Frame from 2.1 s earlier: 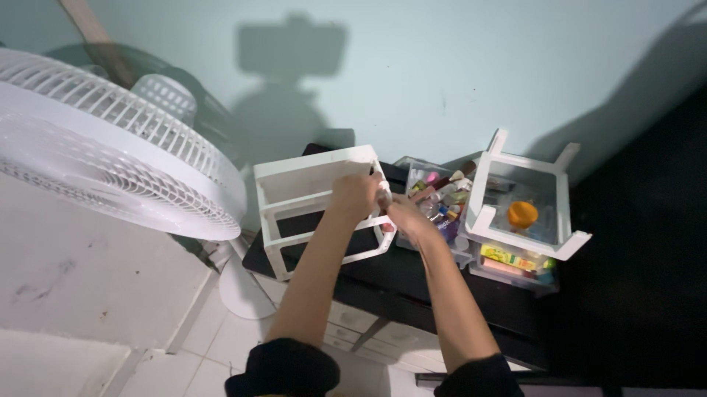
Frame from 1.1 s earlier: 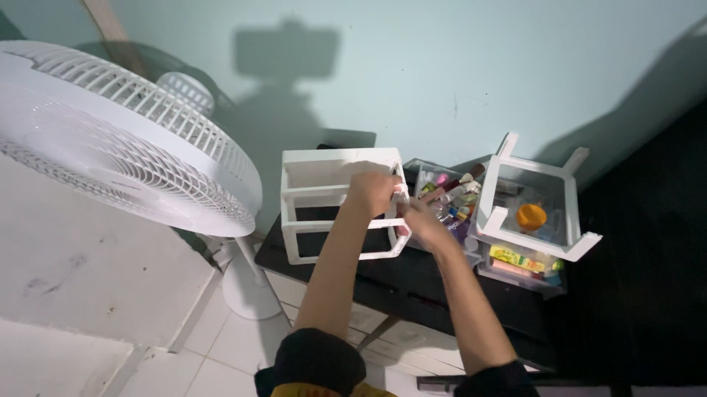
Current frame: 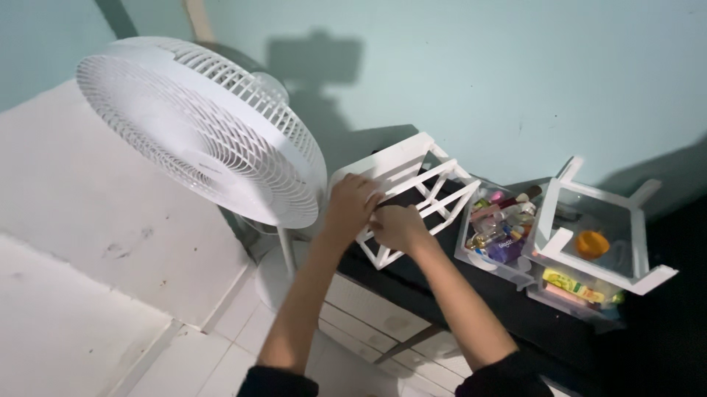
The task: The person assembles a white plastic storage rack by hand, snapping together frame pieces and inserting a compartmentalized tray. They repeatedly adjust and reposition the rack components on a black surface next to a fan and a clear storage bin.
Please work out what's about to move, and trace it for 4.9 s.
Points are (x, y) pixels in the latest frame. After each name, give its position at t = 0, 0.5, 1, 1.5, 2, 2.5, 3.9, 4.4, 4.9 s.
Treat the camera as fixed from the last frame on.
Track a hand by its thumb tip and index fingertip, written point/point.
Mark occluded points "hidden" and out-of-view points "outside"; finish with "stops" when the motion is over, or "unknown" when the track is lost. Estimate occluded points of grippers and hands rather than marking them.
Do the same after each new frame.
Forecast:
white compartment tray: (381, 167) (383, 174) (394, 172) (398, 161) (384, 160) (387, 161) (408, 120) (385, 133) (380, 133)
white four-legged rack frame: (400, 190) (407, 195) (416, 194) (409, 192) (399, 191) (407, 189) (436, 150) (415, 164) (410, 161)
white four-legged rack frame: (420, 215) (426, 221) (432, 223) (430, 226) (447, 229) (431, 221) (466, 180) (449, 189) (443, 185)
left hand: (378, 193)/(375, 188) (379, 219)/(378, 207) (381, 199)/(385, 203) (377, 188)/(369, 180) (373, 189)/(367, 185) (386, 192)/(376, 181) (397, 130)/(411, 141) (381, 146)/(383, 159) (377, 140)/(376, 156)
right hand: (375, 227)/(379, 228) (380, 227)/(388, 227) (371, 216)/(380, 202) (371, 233)/(380, 237) (416, 262)/(428, 262) (426, 223)/(421, 223) (430, 180)/(434, 175) (396, 203)/(404, 203) (395, 201)/(405, 196)

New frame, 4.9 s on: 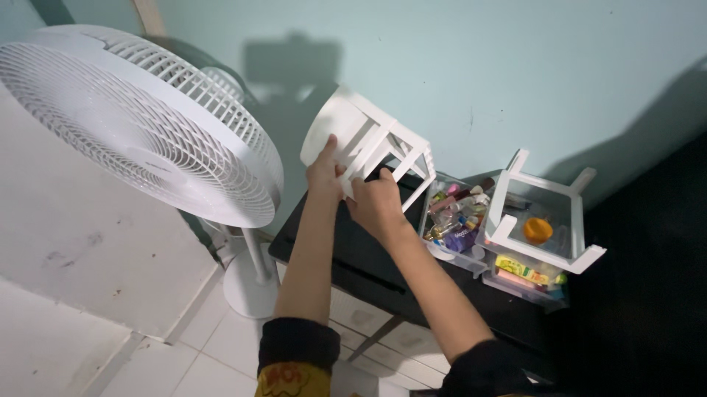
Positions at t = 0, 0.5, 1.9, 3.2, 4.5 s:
white compartment tray: (334, 128) (338, 130) (356, 123) (350, 184) (354, 181)
white four-legged rack frame: (365, 157) (369, 159) (383, 157) (369, 216) (380, 209)
white four-legged rack frame: (398, 180) (403, 183) (413, 180) (383, 235) (396, 228)
left hand: (332, 136)/(333, 152) (336, 137)/(338, 158) (338, 133)/(368, 137) (336, 192)/(321, 206) (315, 175)/(318, 192)
right hand: (349, 197)/(359, 191) (354, 201)/(363, 195) (372, 183)/(388, 184) (402, 163)/(409, 149) (332, 226)/(343, 224)

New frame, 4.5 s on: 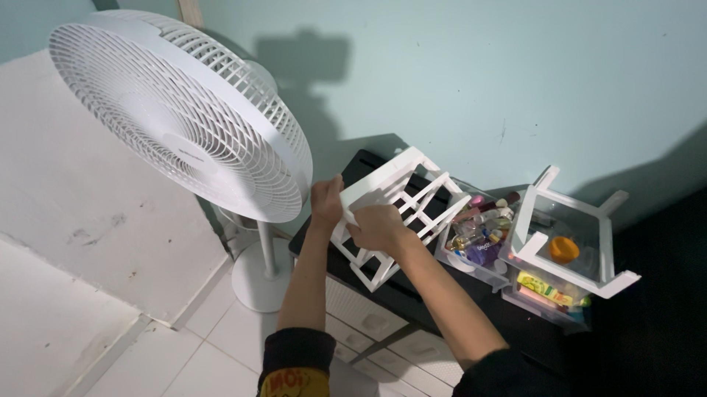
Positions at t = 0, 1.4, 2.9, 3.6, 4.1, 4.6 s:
white compartment tray: (376, 185) (382, 195) (379, 169) (382, 156) (385, 168) (387, 160)
white four-legged rack frame: (400, 215) (405, 216) (382, 198) (376, 189) (380, 202) (382, 192)
white four-legged rack frame: (414, 235) (434, 237) (396, 238) (397, 250) (395, 251) (402, 243)
left hand: (337, 176)/(337, 194) (395, 187)/(369, 192) (443, 187)/(435, 188) (429, 188)/(419, 189) (445, 189)/(437, 193) (443, 180)/(439, 183)
right hand: (351, 229)/(362, 227) (441, 162)/(446, 170) (436, 188)/(442, 198) (437, 201)/(430, 201) (440, 196)/(438, 212) (454, 188)/(448, 199)

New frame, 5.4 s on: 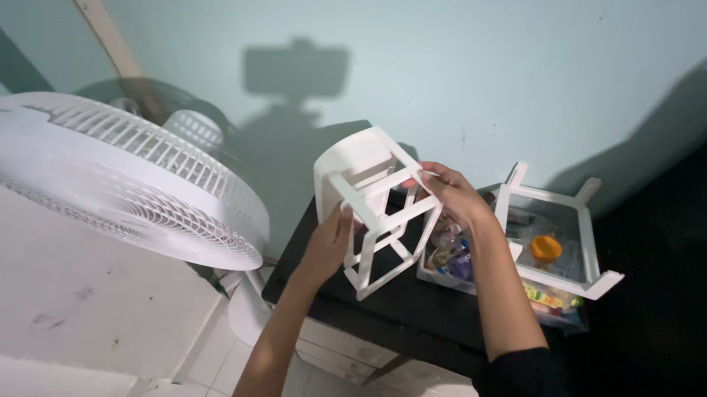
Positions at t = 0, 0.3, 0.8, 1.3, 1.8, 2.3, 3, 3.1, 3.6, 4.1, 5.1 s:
white compartment tray: (351, 171) (340, 187) (333, 197) (325, 191) (326, 181) (332, 187) (319, 176) (315, 177) (320, 165) (319, 172) (375, 158)
white four-legged rack frame: (373, 204) (365, 220) (356, 224) (358, 223) (360, 222) (358, 228) (352, 214) (351, 212) (357, 216) (360, 216) (360, 207)
white four-legged rack frame: (392, 237) (396, 243) (384, 256) (387, 257) (388, 261) (384, 260) (363, 241) (360, 239) (364, 246) (365, 248) (361, 241)
left hand: (349, 211)/(354, 210) (312, 210)/(306, 221) (367, 183)/(364, 154) (372, 188)/(374, 159) (370, 172)/(381, 152) (374, 173)/(379, 134) (375, 118)/(366, 134) (372, 118)/(365, 135) (384, 126)/(375, 148) (383, 121)/(375, 141) (382, 162)/(356, 137)
right hand: (418, 175)/(409, 168) (414, 182)/(405, 179) (370, 178)/(380, 176) (377, 175)/(385, 180) (375, 172)/(388, 180) (382, 171)/(396, 176) (364, 185)/(363, 193) (385, 183)/(368, 191) (386, 185)/(377, 198) (384, 183)/(377, 190) (418, 171)/(415, 190)

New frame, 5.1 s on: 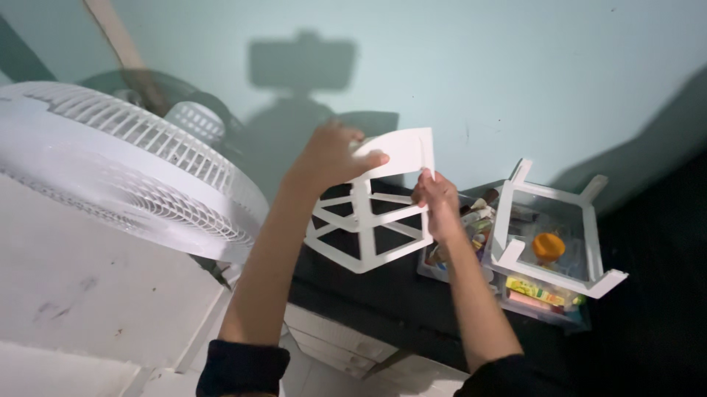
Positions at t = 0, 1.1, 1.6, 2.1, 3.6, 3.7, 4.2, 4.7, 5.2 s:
white compartment tray: (381, 154) (369, 169) (368, 156) (368, 156) (349, 160) (350, 156) (358, 149) (364, 136) (300, 118)
white four-legged rack frame: (365, 204) (360, 209) (364, 205) (369, 208) (367, 201) (367, 201) (375, 193) (382, 180) (322, 150)
white four-legged rack frame: (366, 238) (356, 248) (362, 239) (368, 242) (369, 236) (369, 236) (378, 228) (387, 212) (346, 234)
left hand: (388, 159)/(362, 133) (365, 169)/(356, 169) (352, 156)/(343, 159) (354, 157)/(349, 163) (367, 170)/(375, 185) (364, 154)/(376, 174) (364, 137)/(360, 160) (353, 123)/(368, 144) (290, 86)/(309, 106)
right hand: (424, 168)/(421, 187) (365, 243)/(370, 239) (423, 203)/(439, 183) (361, 245)/(377, 234) (367, 224)/(376, 222) (367, 227)/(375, 229) (368, 209)/(377, 215) (370, 197)/(379, 199) (342, 252)/(347, 245)

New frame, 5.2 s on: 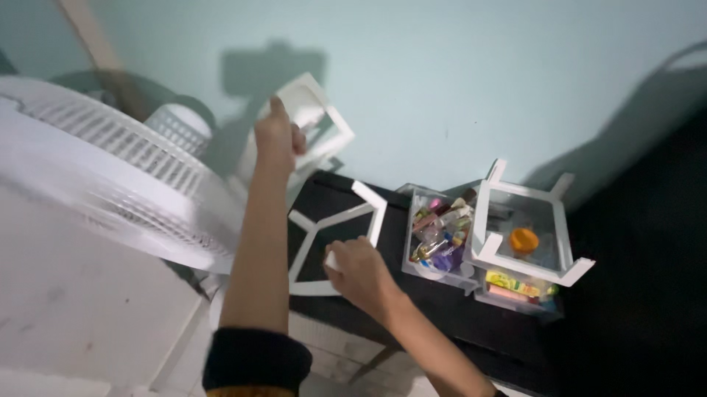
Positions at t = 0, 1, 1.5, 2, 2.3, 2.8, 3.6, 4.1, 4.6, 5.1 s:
white compartment tray: (282, 127) (321, 150) (321, 142) (315, 198) (301, 204) (298, 218) (305, 221) (301, 209) (267, 204) (294, 229)
white four-legged rack frame: (304, 160) (329, 196) (327, 191) (325, 235) (314, 238) (320, 256) (319, 265) (334, 254) (360, 233) (363, 223)
white four-legged rack frame: (331, 245) (357, 236) (366, 230) (367, 218) (361, 228) stops
left hand: (271, 94)/(291, 115) (337, 158)/(327, 197) (335, 172)/(328, 210) (312, 223)/(308, 261) (297, 242)/(298, 276) (300, 295)/(303, 311) (324, 273)/(321, 266) (332, 258)/(303, 227) (277, 241)/(261, 221) (310, 293)/(324, 281)
right hand: (327, 264)/(332, 257) (394, 236)/(402, 244) (367, 263)/(373, 262) (329, 256)/(334, 252) (316, 245)/(319, 232) (367, 224)/(351, 228) (380, 208)/(361, 236) (377, 215)/(369, 242) (442, 208)/(418, 234) (446, 230)/(416, 243)

